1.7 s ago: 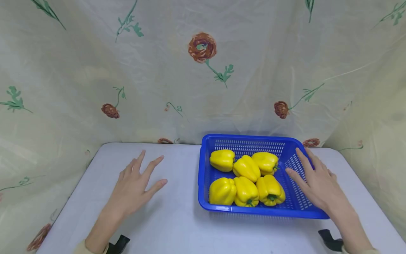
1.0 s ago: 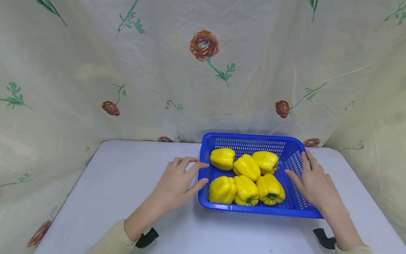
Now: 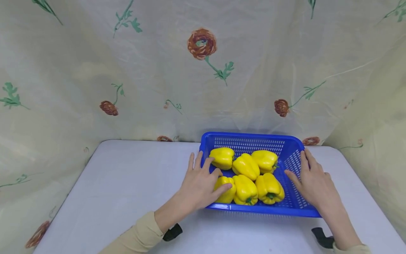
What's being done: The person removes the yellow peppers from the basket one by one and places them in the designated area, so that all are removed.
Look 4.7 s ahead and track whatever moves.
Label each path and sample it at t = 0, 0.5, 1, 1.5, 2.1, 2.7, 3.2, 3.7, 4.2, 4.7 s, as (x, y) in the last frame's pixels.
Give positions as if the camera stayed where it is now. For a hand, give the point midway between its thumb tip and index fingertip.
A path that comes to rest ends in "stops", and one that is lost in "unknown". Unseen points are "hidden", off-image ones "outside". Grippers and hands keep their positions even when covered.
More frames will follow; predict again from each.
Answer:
yellow bell pepper: (224, 190) (225, 191) (226, 191) (222, 181) (219, 178) (214, 164) (197, 153) (185, 154) (185, 157) (186, 158)
left hand: (229, 176) (238, 179) (237, 179) (232, 177) (227, 175) (223, 164) (206, 152) (195, 153) stops

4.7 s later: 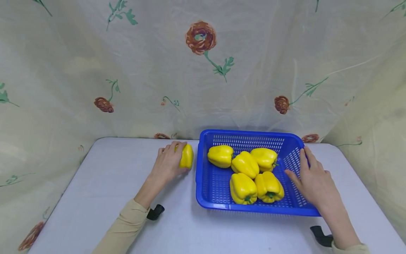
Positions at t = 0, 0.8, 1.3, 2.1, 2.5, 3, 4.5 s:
left hand: (193, 154) (193, 154) (195, 152) (219, 156) (235, 170) (247, 178) (244, 183)

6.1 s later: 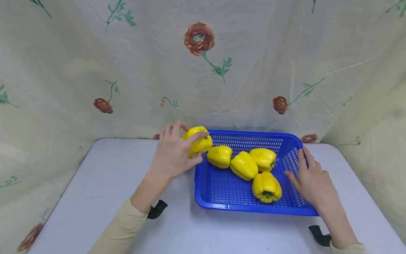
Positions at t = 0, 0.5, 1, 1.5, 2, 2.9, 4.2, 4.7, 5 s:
yellow bell pepper: (197, 140) (171, 137) (158, 152) (160, 159) stops
left hand: (208, 144) (182, 137) (169, 144) (172, 148) (166, 147) (170, 142) (228, 156) (231, 157) (227, 155)

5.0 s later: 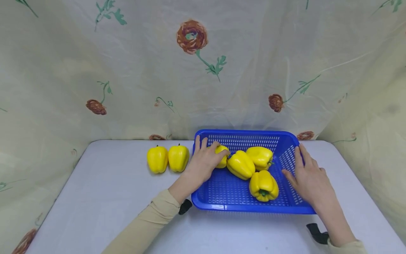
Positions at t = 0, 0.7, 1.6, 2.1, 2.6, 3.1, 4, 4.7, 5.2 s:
yellow bell pepper: (217, 157) (218, 156) (219, 155) (216, 161) (214, 153) (203, 151) (139, 150) (133, 158) (136, 161)
left hand: (224, 154) (223, 153) (225, 155) (224, 160) (223, 151) (213, 147) (153, 146) (146, 154) (149, 157)

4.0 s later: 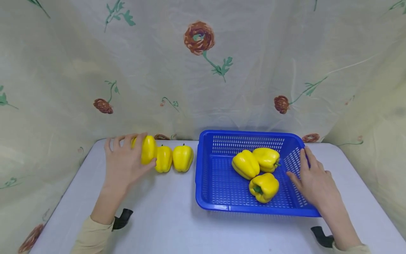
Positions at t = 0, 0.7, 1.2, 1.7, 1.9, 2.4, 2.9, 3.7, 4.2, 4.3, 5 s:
yellow bell pepper: (145, 150) (138, 157) (141, 160) stops
left hand: (158, 146) (151, 153) (154, 156) (155, 155) (155, 154) (155, 154) (166, 156) (199, 154) (222, 157) (226, 158) (247, 167)

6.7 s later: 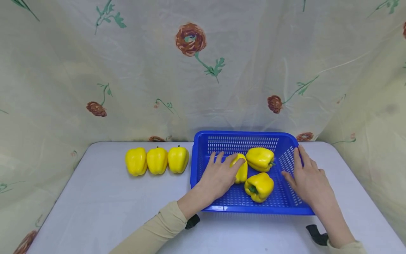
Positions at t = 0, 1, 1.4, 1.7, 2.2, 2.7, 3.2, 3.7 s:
yellow bell pepper: (237, 168) (237, 170) (237, 170) (233, 168) (231, 166) (223, 158) (215, 155) (202, 149)
left hand: (242, 165) (239, 164) (241, 168) (239, 167) (239, 169) (231, 160) (226, 158) (214, 152)

